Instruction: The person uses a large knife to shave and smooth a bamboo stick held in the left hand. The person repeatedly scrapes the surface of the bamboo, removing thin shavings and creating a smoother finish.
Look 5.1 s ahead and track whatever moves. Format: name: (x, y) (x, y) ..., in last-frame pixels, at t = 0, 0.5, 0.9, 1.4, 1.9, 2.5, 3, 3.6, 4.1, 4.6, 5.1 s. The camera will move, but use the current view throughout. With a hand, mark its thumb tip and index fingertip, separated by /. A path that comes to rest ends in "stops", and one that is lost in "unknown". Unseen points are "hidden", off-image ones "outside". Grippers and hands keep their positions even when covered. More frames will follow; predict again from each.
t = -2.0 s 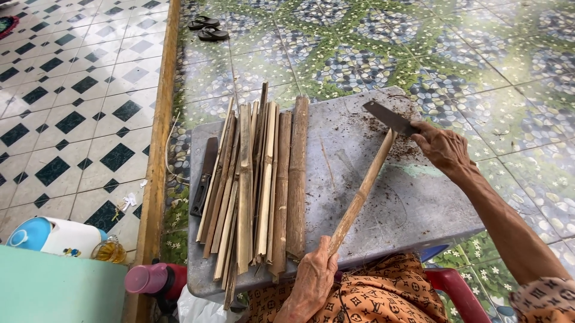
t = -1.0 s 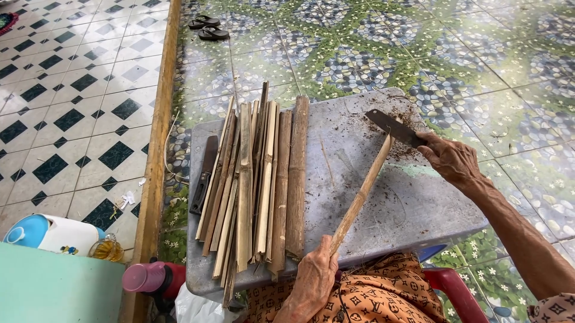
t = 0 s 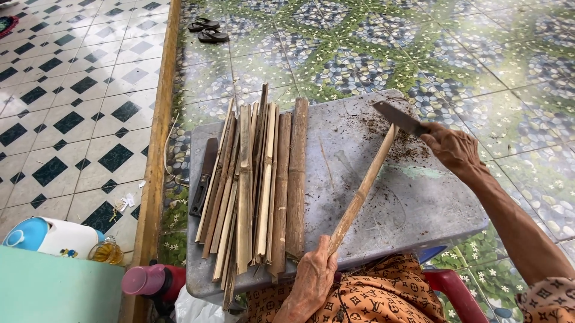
large wooden-handled knife: (415, 127) (388, 168) (409, 127) (386, 176) (414, 128) (379, 181) (406, 129) (424, 124) (415, 149) (442, 140) (427, 173)
right hand: (424, 139)/(422, 125) (401, 179)/(395, 162) (418, 136)/(418, 122) (398, 189)/(391, 172) (423, 138)/(421, 125) (394, 188)/(386, 175) (416, 138)/(413, 126) (431, 128)/(428, 115) (427, 153)/(419, 146) (452, 144)/(450, 136) (443, 183)/(435, 165)

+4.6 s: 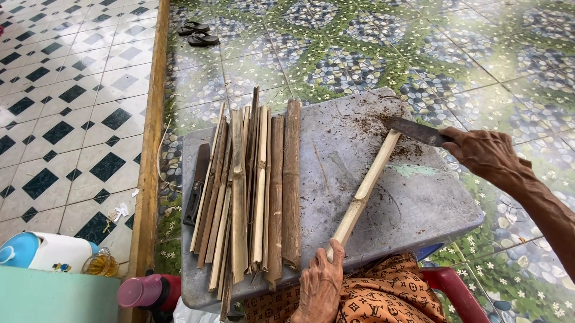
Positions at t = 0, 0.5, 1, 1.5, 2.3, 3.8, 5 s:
large wooden-handled knife: (436, 138) (422, 172) (421, 186) (398, 215) (414, 189) (393, 122) (392, 125)
split bamboo stick: (360, 198) (360, 199) (360, 199) (362, 198) (357, 198) (345, 198) (344, 199)
left hand: (330, 258)/(332, 241) (331, 258)/(332, 241) (329, 258)/(332, 240) (331, 255)/(333, 239) (333, 265)/(319, 230) (329, 262)/(323, 242) (323, 252)/(326, 244)
right hand: (446, 142)/(444, 134) (438, 181)/(430, 163) (436, 197)/(428, 179) (416, 227)/(405, 209) (428, 202)/(425, 186) (398, 127)/(399, 114) (398, 133)/(398, 120)

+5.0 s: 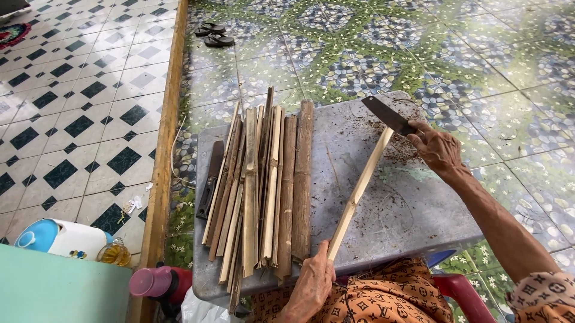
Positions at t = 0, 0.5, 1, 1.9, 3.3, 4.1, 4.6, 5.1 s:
large wooden-handled knife: (405, 128) (382, 166) (409, 136) (381, 192) (402, 156) (373, 195) (406, 154) (390, 176)
left hand: (331, 251)/(335, 243) (336, 258)/(333, 244) (335, 256)/(337, 252) (335, 258)/(334, 245) (337, 258)/(341, 249) (341, 257)/(345, 249) stops
right hand: (410, 136)/(412, 123) (396, 175)/(389, 160) (419, 147)/(417, 131) (399, 206)/(391, 190) (411, 166)/(411, 151) (386, 207)/(379, 190) (407, 165)/(415, 150) (399, 190)/(395, 173)

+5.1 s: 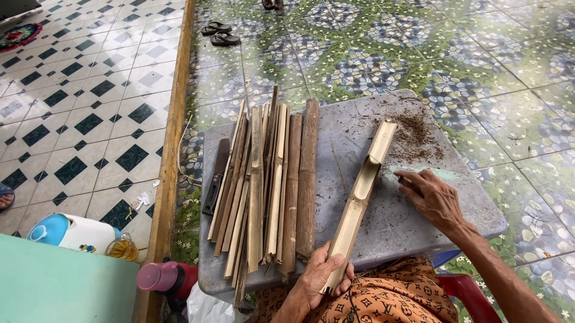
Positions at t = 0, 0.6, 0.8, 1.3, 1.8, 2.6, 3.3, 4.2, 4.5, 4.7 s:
large wooden-handled knife: (395, 174) (416, 184) (417, 186) (408, 192) (382, 203) (389, 160) (413, 132) (405, 122) stops
right hand: (404, 189)/(400, 172) (425, 201)/(424, 182) (429, 204)/(427, 186) (422, 211)/(422, 193) (399, 219)/(391, 200) (402, 177)/(400, 160) (424, 135)/(418, 131) (413, 122)/(408, 110) (412, 125)/(404, 116) (412, 127)/(403, 120)

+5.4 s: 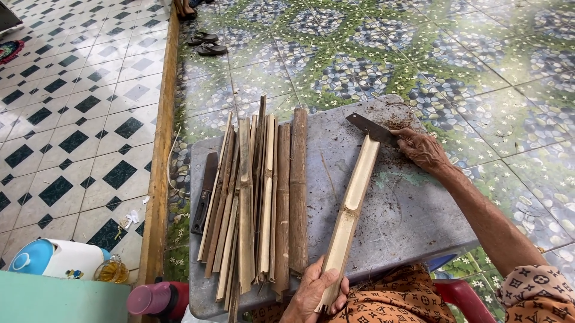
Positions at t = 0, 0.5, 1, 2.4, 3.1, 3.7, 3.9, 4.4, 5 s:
large wooden-handled knife: (389, 138) (390, 147) (403, 140) (381, 167) (385, 180) (392, 190) (393, 191) (378, 184) (388, 200)
right hand: (401, 141)/(392, 135) (404, 149)/(393, 141) (412, 142)/(405, 130) (394, 174)/(386, 158) (392, 188)/(385, 171) (402, 202)/(394, 182) (402, 201)/(394, 183) (383, 193)/(377, 175) (397, 211)/(390, 191)

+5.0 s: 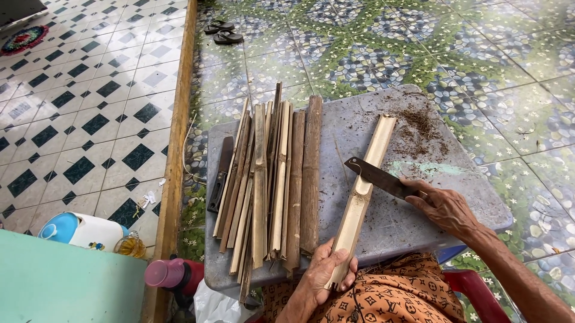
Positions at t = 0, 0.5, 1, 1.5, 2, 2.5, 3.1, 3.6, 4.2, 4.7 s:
large wooden-handled knife: (402, 189) (378, 174) (388, 186) (401, 197) (383, 185) (393, 197) (405, 198) (432, 175) stops
split bamboo stick: (360, 196) (357, 192) (356, 192) (360, 194) (365, 193) (364, 196) (374, 198) (352, 190) (358, 184) (353, 189)
left hand: (350, 250)/(353, 241) (348, 246)/(349, 242) (348, 247)/(351, 241) (348, 248)/(352, 243) (352, 248)/(354, 241) (351, 249)/(355, 243) (357, 252)/(360, 244) (347, 243)/(350, 244) (349, 245)/(352, 248) (346, 244)/(339, 230)
right hand: (410, 201)/(403, 180) (384, 184)/(379, 168) (396, 197)/(388, 178) (409, 207)/(401, 187) (389, 197)/(383, 179) (401, 208)/(394, 189) (415, 210)/(408, 187) (430, 186)/(436, 162) (358, 178)/(359, 167) (358, 187)/(357, 187)

